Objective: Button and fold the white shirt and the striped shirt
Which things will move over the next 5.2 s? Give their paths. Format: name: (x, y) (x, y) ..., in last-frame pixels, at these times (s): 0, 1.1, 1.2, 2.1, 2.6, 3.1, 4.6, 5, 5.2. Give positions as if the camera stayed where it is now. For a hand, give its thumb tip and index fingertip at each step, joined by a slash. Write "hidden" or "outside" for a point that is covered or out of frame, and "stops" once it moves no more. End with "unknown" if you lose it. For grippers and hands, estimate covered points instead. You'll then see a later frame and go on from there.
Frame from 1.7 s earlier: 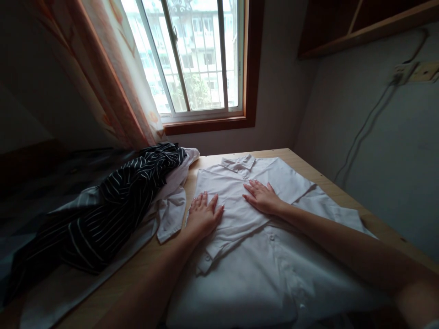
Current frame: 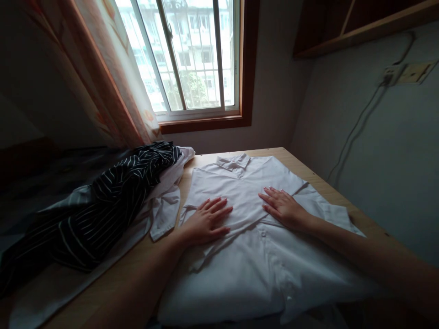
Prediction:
white button-up shirt: (248, 230) (248, 230) (248, 230) (248, 230) (245, 223) (245, 223) (259, 242) (257, 231) (254, 219)
left hand: (229, 229)/(231, 206) (232, 235)/(233, 210) (231, 235)/(233, 210) (218, 181)/(218, 182) (199, 168)/(199, 163) (202, 169)/(200, 167) (194, 238)/(211, 223) (203, 202)/(212, 194) (205, 191)/(212, 183)
right hand: (264, 206)/(259, 196) (252, 174)/(253, 168) (254, 172)/(255, 167) (269, 161)/(272, 157) (271, 162)/(272, 157) (266, 160)/(269, 156) (314, 222)/(293, 213) (299, 200)/(280, 191) (290, 190)/(273, 182)

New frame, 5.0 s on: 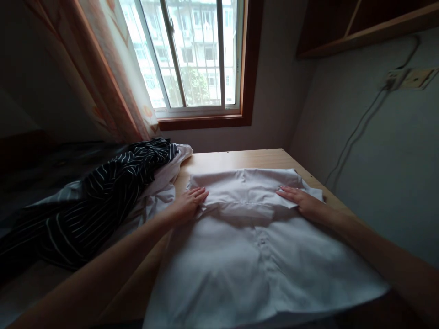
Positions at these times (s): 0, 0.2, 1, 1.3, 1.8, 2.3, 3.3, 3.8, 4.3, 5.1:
white button-up shirt: (252, 233) (249, 221) (246, 204) (246, 204) (243, 208) (243, 213) stops
left hand: (198, 202)/(208, 194) (200, 191)/(208, 183) (189, 169)/(200, 167) (182, 202)/(197, 202) (178, 229)/(195, 227) (204, 203)/(216, 203) (235, 186)/(230, 177) (227, 182)/(221, 175) (216, 179)/(209, 173) unknown
right hand: (295, 204)/(276, 194) (287, 193)/(270, 184) (288, 169)/(276, 163) (308, 190)/(296, 185) (317, 216)/(297, 209) (293, 203)/(278, 192) (234, 183)/(235, 175) (244, 177)/(247, 171) (252, 174)/(255, 169) (268, 170)/(272, 167)

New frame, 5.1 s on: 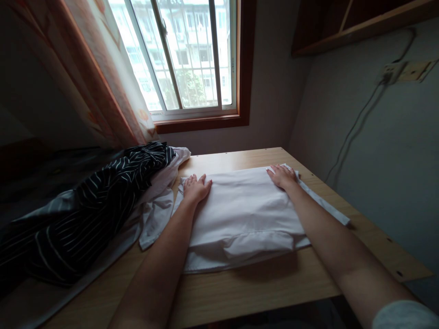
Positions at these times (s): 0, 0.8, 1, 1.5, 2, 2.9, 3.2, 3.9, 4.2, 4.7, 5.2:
right hand: (268, 170)/(272, 167) (238, 202)/(236, 192) (239, 202)/(236, 191) (242, 198)/(237, 191) (244, 199)/(241, 189) (276, 201)/(271, 191) (284, 202)/(280, 191) (302, 204)/(296, 194) (301, 205)/(295, 194) (301, 206)/(296, 194) (295, 209)/(290, 197)

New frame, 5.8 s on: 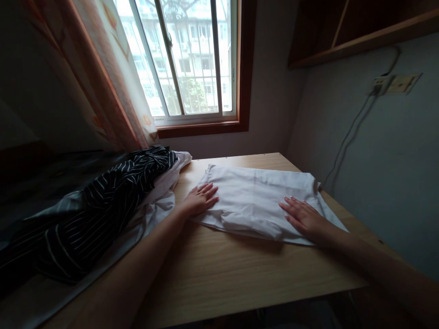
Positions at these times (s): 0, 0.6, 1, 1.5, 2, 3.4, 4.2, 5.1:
white button-up shirt: (259, 201) (266, 182) (279, 178) (279, 177) (284, 177) stops
black striped shirt: (97, 210) (97, 210) (97, 210) (97, 210) (97, 210) (89, 213) (131, 204) (182, 235)
left hand: (217, 199)/(217, 189) (211, 187)/(210, 180) (212, 200)/(214, 191) (212, 200)/(214, 193) (213, 202)/(215, 194) (145, 189)/(133, 179) (199, 206)/(203, 201) (237, 267)/(217, 276)
right hand: (286, 217)/(279, 206) (270, 192)/(270, 184) (260, 181)/(269, 178) (264, 185)/(265, 178) (263, 180)/(266, 174) (261, 192)/(260, 186) (260, 191)/(258, 186) (250, 202)/(240, 191)

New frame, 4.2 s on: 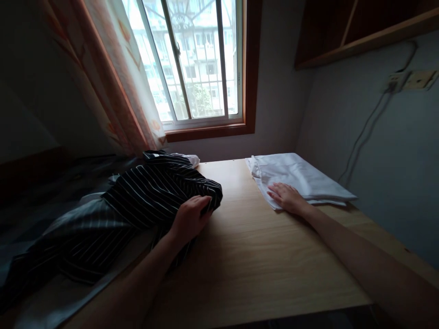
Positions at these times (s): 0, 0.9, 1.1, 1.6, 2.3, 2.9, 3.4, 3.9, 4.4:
black striped shirt: (147, 206) (196, 237) (193, 239) (199, 259) (202, 266) (205, 262) (202, 242) (216, 269) (218, 264)
left hand: (210, 208)/(213, 203) (254, 272)/(233, 281) (244, 230)/(235, 240) (225, 211)/(218, 201) (224, 218)/(226, 217) (227, 210)/(221, 214) (257, 261)/(243, 260) (235, 225)/(229, 231) (221, 209)/(219, 199)
right hand: (270, 193)/(268, 188) (261, 204)/(250, 194) (257, 204)/(252, 194) (257, 202)/(260, 206) (262, 220)/(264, 223) (259, 205)/(264, 212) (254, 215)/(244, 200) (258, 198)/(255, 198) (262, 195)/(262, 196)

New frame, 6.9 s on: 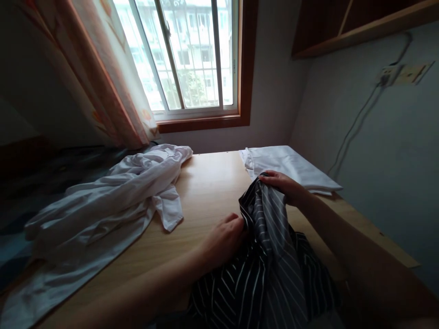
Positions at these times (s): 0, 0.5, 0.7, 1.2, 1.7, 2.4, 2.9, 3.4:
black striped shirt: (268, 265) (262, 253) (239, 242) (225, 242) (225, 244) (232, 240) stops
left hand: (245, 229)/(244, 234) (215, 177)/(216, 180) (199, 148)/(198, 151) (207, 163)/(204, 152) (226, 197)/(224, 184) (220, 192)/(218, 186) stops
right hand: (259, 180)/(260, 180) (261, 185)/(258, 183) (258, 168)/(259, 167) (230, 159)/(232, 151) (257, 192)/(264, 187) (290, 174)/(292, 170) (274, 194)/(275, 195) (272, 228)/(278, 225)

